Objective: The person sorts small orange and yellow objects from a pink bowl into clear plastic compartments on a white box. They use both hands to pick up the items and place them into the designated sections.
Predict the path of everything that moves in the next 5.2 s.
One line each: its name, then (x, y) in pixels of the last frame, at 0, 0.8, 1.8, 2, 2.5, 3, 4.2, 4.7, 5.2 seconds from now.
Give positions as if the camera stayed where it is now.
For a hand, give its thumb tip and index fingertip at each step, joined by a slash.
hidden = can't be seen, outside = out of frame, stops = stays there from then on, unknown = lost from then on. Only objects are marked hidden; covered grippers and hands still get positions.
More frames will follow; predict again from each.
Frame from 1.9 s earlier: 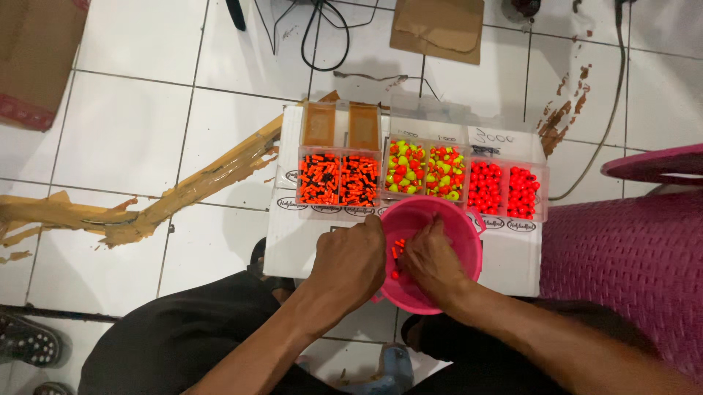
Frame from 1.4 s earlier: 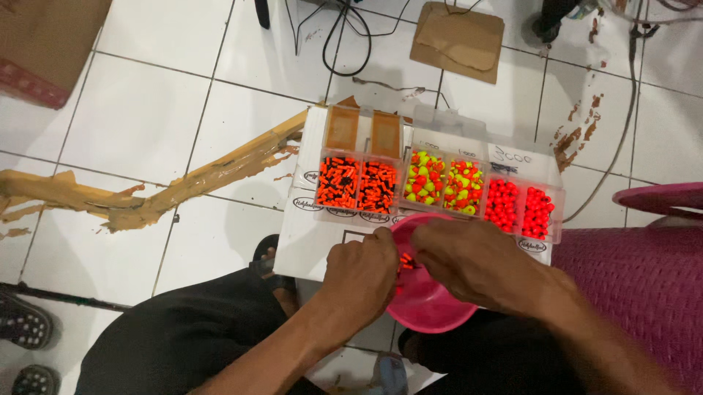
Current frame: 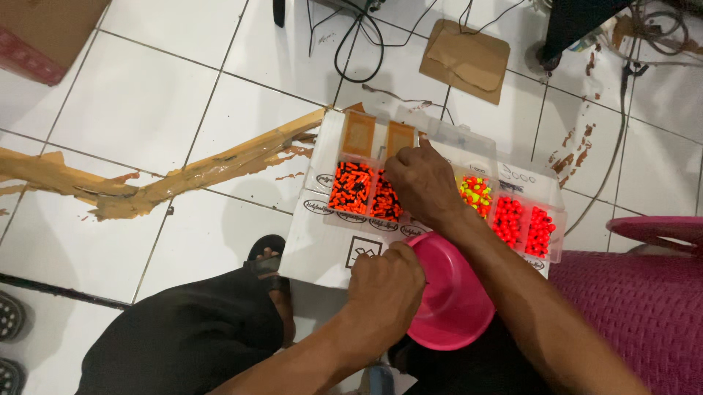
left hand: (399, 278)/(394, 253) (389, 271)/(387, 258) (397, 265)/(395, 263) (395, 263)/(395, 265) (398, 280)/(395, 260) (404, 273)/(396, 252) (408, 281)/(401, 264) (404, 278)/(403, 268) (389, 259)/(390, 262)
right hand: (401, 169)/(405, 177) (425, 215)/(431, 215) (403, 276)/(402, 255) (418, 284)/(418, 269) (461, 221)/(451, 217) (419, 212)/(417, 219) (406, 200)/(399, 209) (408, 209)/(403, 218) (449, 235)/(424, 234)

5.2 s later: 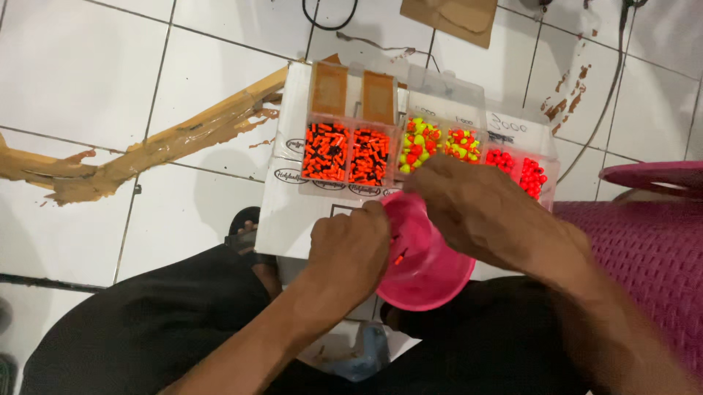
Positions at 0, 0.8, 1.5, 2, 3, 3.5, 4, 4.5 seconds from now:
left hand: (369, 227)/(369, 230) (366, 225)/(364, 227) (378, 244)/(367, 218) (384, 248)/(371, 222) (384, 244)/(372, 216) (373, 240)/(370, 225) (363, 220)/(362, 213) (360, 222)/(360, 216)
right hand: (430, 198)/(403, 198) (405, 249)/(400, 249) (432, 172)/(416, 173) (392, 173)/(397, 182) (401, 168)/(392, 171) (405, 148)/(401, 156) (400, 250)/(390, 243) (388, 238)/(389, 239)

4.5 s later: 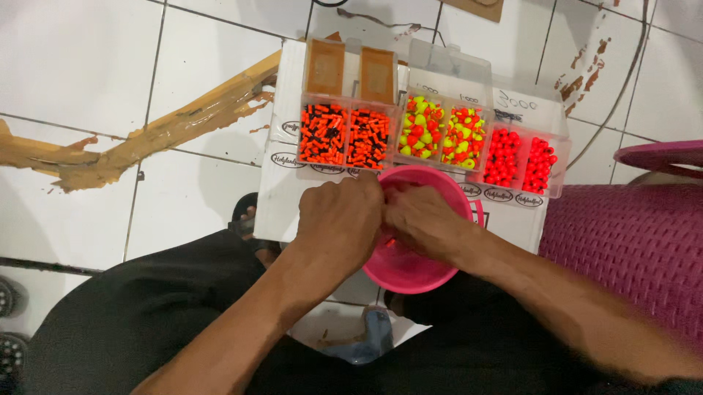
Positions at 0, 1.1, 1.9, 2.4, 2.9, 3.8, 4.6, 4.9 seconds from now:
pink plastic bowl: (415, 229) (419, 231) (418, 231) (408, 231) (401, 229) (409, 232) stops
left hand: (358, 208)/(358, 202) (363, 210)/(359, 197) (361, 210)/(356, 194) (348, 210)/(347, 198) (344, 208)/(344, 196) (429, 157)/(419, 134) (410, 143)/(420, 116) (419, 141)/(422, 115)
right hand: (387, 224)/(390, 225) (373, 222)/(376, 225) (391, 229)/(392, 224) (469, 148)/(448, 127) (452, 152)/(428, 140) (464, 123)/(450, 123) (457, 110)/(450, 112) (463, 114)/(458, 116)

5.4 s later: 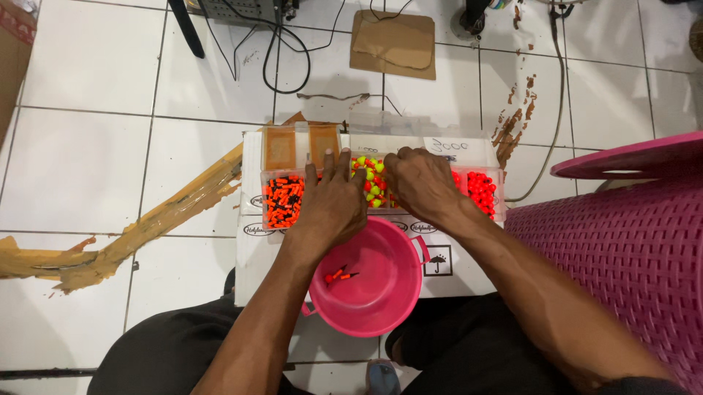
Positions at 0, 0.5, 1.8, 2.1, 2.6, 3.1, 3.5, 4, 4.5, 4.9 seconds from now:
left hand: (359, 195)/(361, 172) (357, 198)/(361, 173) (354, 203)/(365, 186) (352, 204)/(363, 185) (354, 203)/(364, 183) (351, 204)/(368, 186) (353, 203)/(369, 184) (390, 201)/(381, 192) (392, 203)/(382, 195) (397, 204)/(388, 197)
right hand: (392, 173)/(396, 175) (396, 168)/(396, 168) (385, 191)/(387, 186) (383, 193)/(384, 184) (385, 196)/(381, 183) (383, 201)/(383, 183) (381, 199)/(381, 182) (416, 173)/(415, 178) (413, 178)/(411, 179) (403, 185)/(408, 183)

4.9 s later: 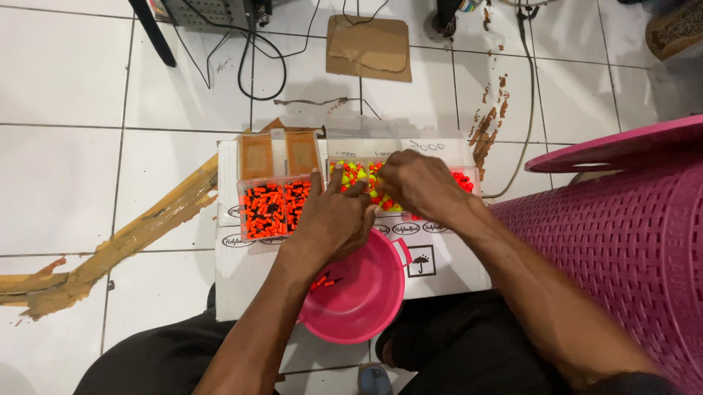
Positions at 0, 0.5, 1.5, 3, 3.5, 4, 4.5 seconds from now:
left hand: (377, 207)/(368, 201) (374, 208)/(369, 202) (374, 210)/(369, 199) (377, 207)/(371, 196) (376, 208)/(370, 199) (372, 202)/(371, 191) (343, 184)/(344, 195)
right hand: (383, 188)/(387, 186) (392, 184)/(396, 182) (405, 175)/(403, 179) (404, 192)/(406, 197) (399, 193)/(401, 194) (414, 174)/(407, 177) (368, 173)/(358, 165)

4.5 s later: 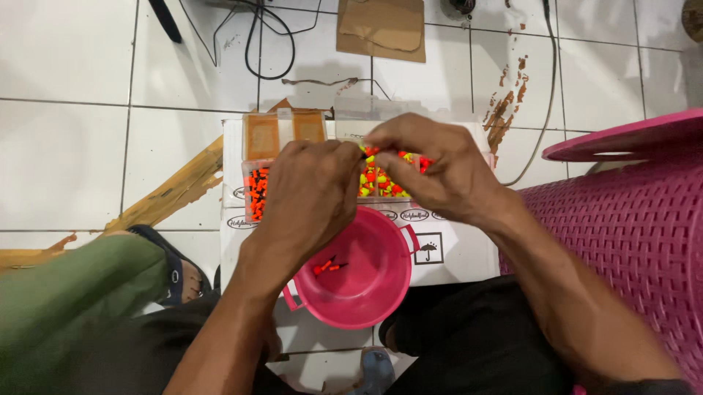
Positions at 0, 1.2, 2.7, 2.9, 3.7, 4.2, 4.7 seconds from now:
left hand: (352, 165)/(352, 176) (276, 147)/(271, 163) (339, 203)/(342, 195) (329, 203)/(331, 193) (245, 197)/(265, 190) (275, 229)/(282, 219) (273, 216)/(278, 210)
right hand: (379, 153)/(368, 144) (320, 184)/(319, 166) (484, 194)/(469, 190) (454, 189)/(448, 192) (442, 167)/(447, 166) (349, 192)/(346, 196) (324, 182)/(325, 189)

